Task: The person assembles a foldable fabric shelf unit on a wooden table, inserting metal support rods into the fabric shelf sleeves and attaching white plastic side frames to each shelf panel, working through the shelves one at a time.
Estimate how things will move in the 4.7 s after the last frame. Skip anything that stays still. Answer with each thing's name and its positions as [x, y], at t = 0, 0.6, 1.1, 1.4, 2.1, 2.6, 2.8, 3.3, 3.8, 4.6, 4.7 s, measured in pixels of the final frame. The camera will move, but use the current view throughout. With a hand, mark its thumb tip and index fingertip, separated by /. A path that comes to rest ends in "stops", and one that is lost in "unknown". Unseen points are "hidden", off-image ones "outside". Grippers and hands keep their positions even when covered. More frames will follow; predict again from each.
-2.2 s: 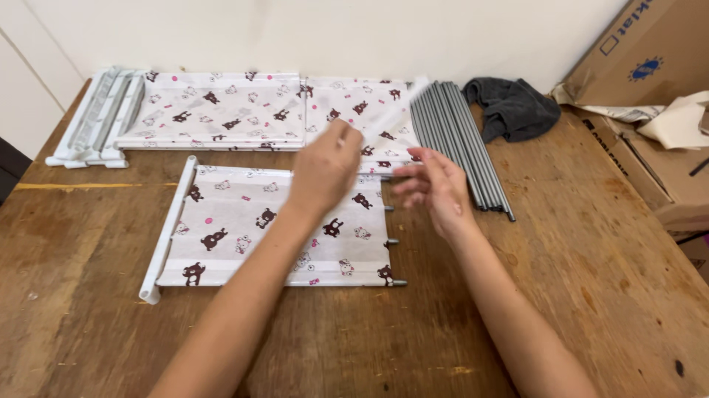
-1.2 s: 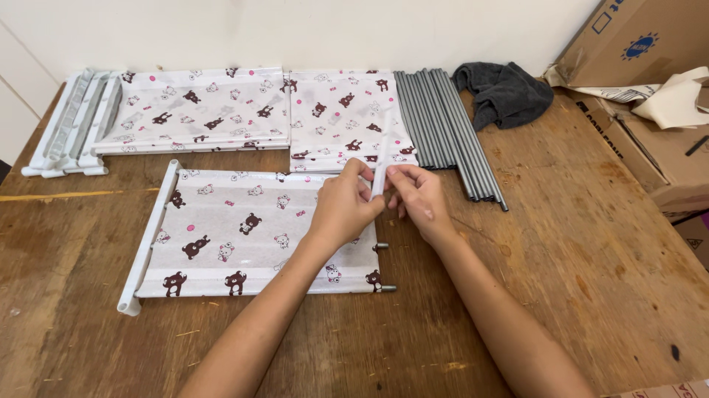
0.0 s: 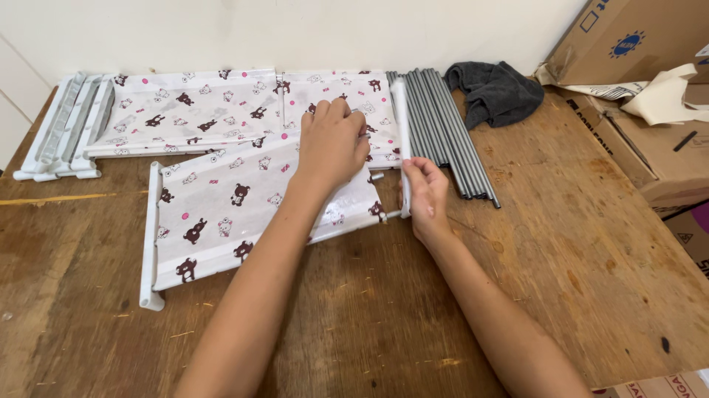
bear-print fabric shelf panel: [266, 205] [275, 202] [274, 181] [264, 173] [259, 164] [254, 163] stops
white plastic side frame: [403, 148] [407, 145] [407, 148] [404, 147] [398, 142] [380, 135] [370, 139] [367, 137] [368, 143] stops
left hand: [362, 141]/[359, 134] [228, 149]/[205, 139] [162, 154]/[148, 152] [203, 134]/[171, 114] [360, 208]/[358, 197] [354, 202]/[355, 192] [351, 201]/[354, 192] [352, 203]/[357, 191] [351, 181]/[356, 170] [362, 165]/[354, 151] [363, 165]/[353, 152]
right hand: [407, 161]/[404, 164] [409, 160]/[406, 162] [408, 163]/[406, 166] [406, 164]/[403, 166] [403, 161]/[398, 159] [383, 160]/[379, 156] [375, 163]/[373, 160] [370, 163]/[370, 163] [373, 165]/[369, 162] [369, 170]/[374, 153] [369, 169]/[374, 153]

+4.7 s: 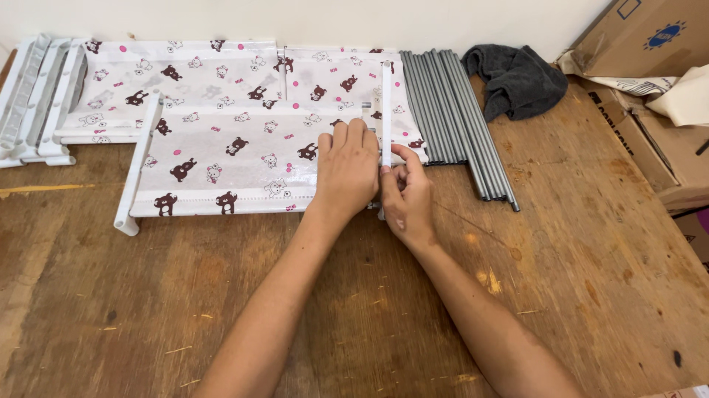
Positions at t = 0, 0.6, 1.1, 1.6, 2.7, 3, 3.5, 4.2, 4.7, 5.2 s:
bear-print fabric shelf panel: [257, 157] [256, 160] [252, 166] [248, 166] [261, 170] [259, 169] [262, 172] [259, 171] [261, 168] [262, 164]
white plastic side frame: [385, 138] [386, 139] [381, 140] [373, 140] [388, 152] [386, 152] [391, 164] [388, 178] stops
left hand: [378, 163]/[368, 148] [371, 166]/[372, 160] [364, 168]/[364, 160] [364, 167]/[365, 162] [373, 135]/[372, 123] [373, 137]/[370, 121] [376, 148]/[377, 137] [378, 150]/[377, 139] [381, 153]/[381, 145] [380, 151]/[381, 143]
right hand: [384, 168]/[390, 149] [385, 167]/[389, 149] [383, 169]/[385, 148] [379, 172]/[374, 150] [386, 168]/[404, 130] [383, 166]/[397, 126] [404, 138]/[392, 134] [398, 138]/[389, 148] stops

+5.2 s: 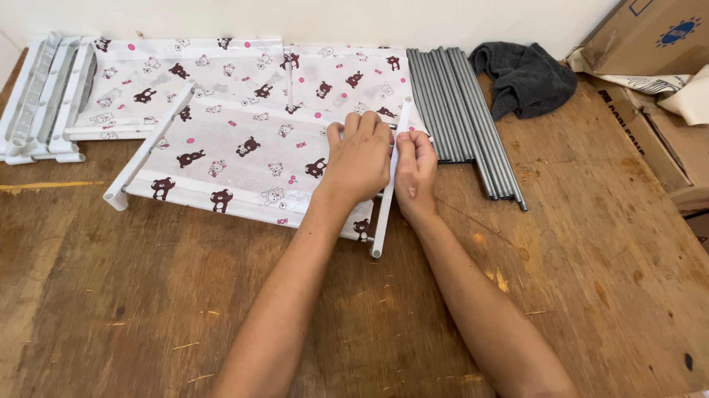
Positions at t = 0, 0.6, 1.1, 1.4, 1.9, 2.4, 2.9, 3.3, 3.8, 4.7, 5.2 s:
bear-print fabric shelf panel: [266, 163] [263, 163] [260, 163] [260, 160] [261, 203] [260, 234] [260, 236] [266, 230] [304, 187] [305, 161] [301, 163]
white plastic side frame: [392, 175] [389, 176] [387, 175] [387, 171] [395, 170] [389, 180] [390, 180] [391, 176] [424, 154] [428, 143] [426, 145]
left hand: [384, 149]/[385, 141] [383, 149]/[384, 143] [378, 157]/[380, 149] [367, 135]/[368, 118] [347, 116]/[346, 96] [353, 129]/[352, 122] [353, 120]/[352, 117] [338, 108]/[322, 84] [183, 156]/[176, 172] [166, 132]/[169, 108] [159, 131]/[161, 103]
right hand: [404, 135]/[396, 146] [405, 136]/[395, 145] [399, 136]/[389, 145] [388, 137]/[382, 128] [387, 136]/[378, 124] [379, 146]/[374, 122] [377, 147]/[371, 123] [376, 142]/[372, 117] [422, 133]/[416, 105] [424, 117]/[422, 89] [421, 120]/[418, 93]

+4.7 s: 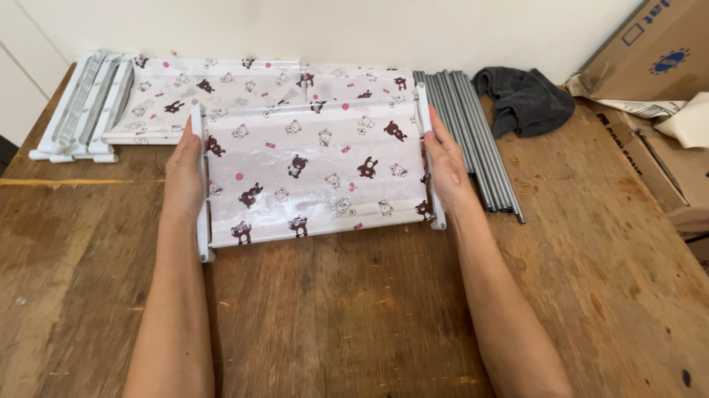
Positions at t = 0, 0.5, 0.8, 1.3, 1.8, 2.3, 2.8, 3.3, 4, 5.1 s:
bear-print fabric shelf panel: [317, 168] [314, 170] [313, 169] [313, 168] [310, 171] [341, 143] [549, 149] [640, 231] [619, 209] [614, 206]
white plastic side frame: [431, 155] [430, 156] [429, 155] [429, 154] [428, 157] [460, 135] [634, 232] [673, 325] [636, 296] [631, 295]
left hand: [193, 137]/[197, 116] [188, 136]/[191, 112] [184, 133]/[188, 111] [185, 139]/[187, 118] [180, 139]/[185, 118] [207, 141]/[219, 134] [447, 103]/[445, 85] [584, 176]/[572, 145] [585, 218]/[566, 180] [600, 182]/[572, 138]
right hand: [428, 131]/[426, 107] [425, 134]/[423, 110] [425, 134]/[423, 109] [427, 133]/[425, 108] [449, 119]/[416, 108] [451, 120]/[446, 115] [670, 214]/[657, 206] outside [683, 292]/[708, 282] [676, 261]/outside

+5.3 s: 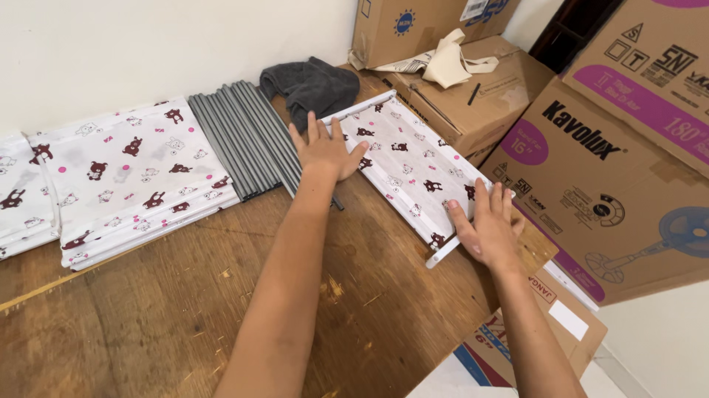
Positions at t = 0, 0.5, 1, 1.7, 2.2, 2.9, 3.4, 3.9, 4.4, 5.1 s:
bear-print fabric shelf panel: [408, 168] [394, 184] stops
white plastic side frame: [466, 226] [456, 245] stops
white plastic side frame: outside outside outside outside outside outside [110, 263] [104, 262] [50, 252] [36, 251]
gray metal rod: hidden hidden hidden hidden hidden hidden [236, 177] [263, 163] [193, 138] [118, 227]
left hand: [366, 145]/[333, 120] [290, 167]/[271, 133] outside outside outside outside [54, 257]/[79, 238] [52, 271]/[82, 248] outside/[8, 244] outside/[10, 252]
right hand: [451, 204]/[482, 182] [383, 189]/[391, 168] [135, 243]/[137, 236] outside outside [8, 270]/outside [151, 220]/[143, 211] [256, 183]/[270, 175] [230, 161]/[234, 150] [165, 219]/[146, 198]

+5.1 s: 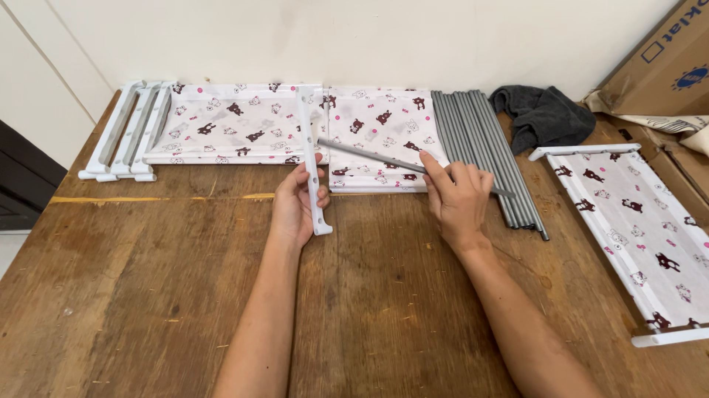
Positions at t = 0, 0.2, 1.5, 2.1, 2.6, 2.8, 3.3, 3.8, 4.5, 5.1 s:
white plastic side frame: [310, 164] [317, 159] [329, 154] [332, 165] [298, 175] [299, 177] [302, 177] [300, 180] [305, 182] [308, 188]
gray metal rod: [415, 168] [435, 168] [443, 182] [446, 183] [410, 208] [409, 210] [406, 214] [405, 212] [409, 214] [418, 215]
gray metal rod: hidden hidden [511, 162] [511, 162] [511, 162] [511, 162] [513, 162] [443, 161] [424, 170] [427, 174]
left hand: [305, 170]/[319, 157] [312, 169]/[323, 160] [327, 172]/[328, 164] [332, 170]/[331, 169] [300, 168]/[309, 167] [302, 168]/[310, 168] [305, 171]/[312, 169] [303, 170]/[303, 153] [308, 173]/[309, 159] [313, 176]/[316, 168]
right hand: [428, 176]/[427, 155] [434, 174]/[428, 153] [412, 183]/[422, 174] [405, 184]/[415, 173] [518, 152]/[522, 151] [512, 175]/[523, 179] [517, 177]/[522, 179] [459, 165]/[457, 161] [436, 174]/[436, 170] [434, 178]/[434, 176]

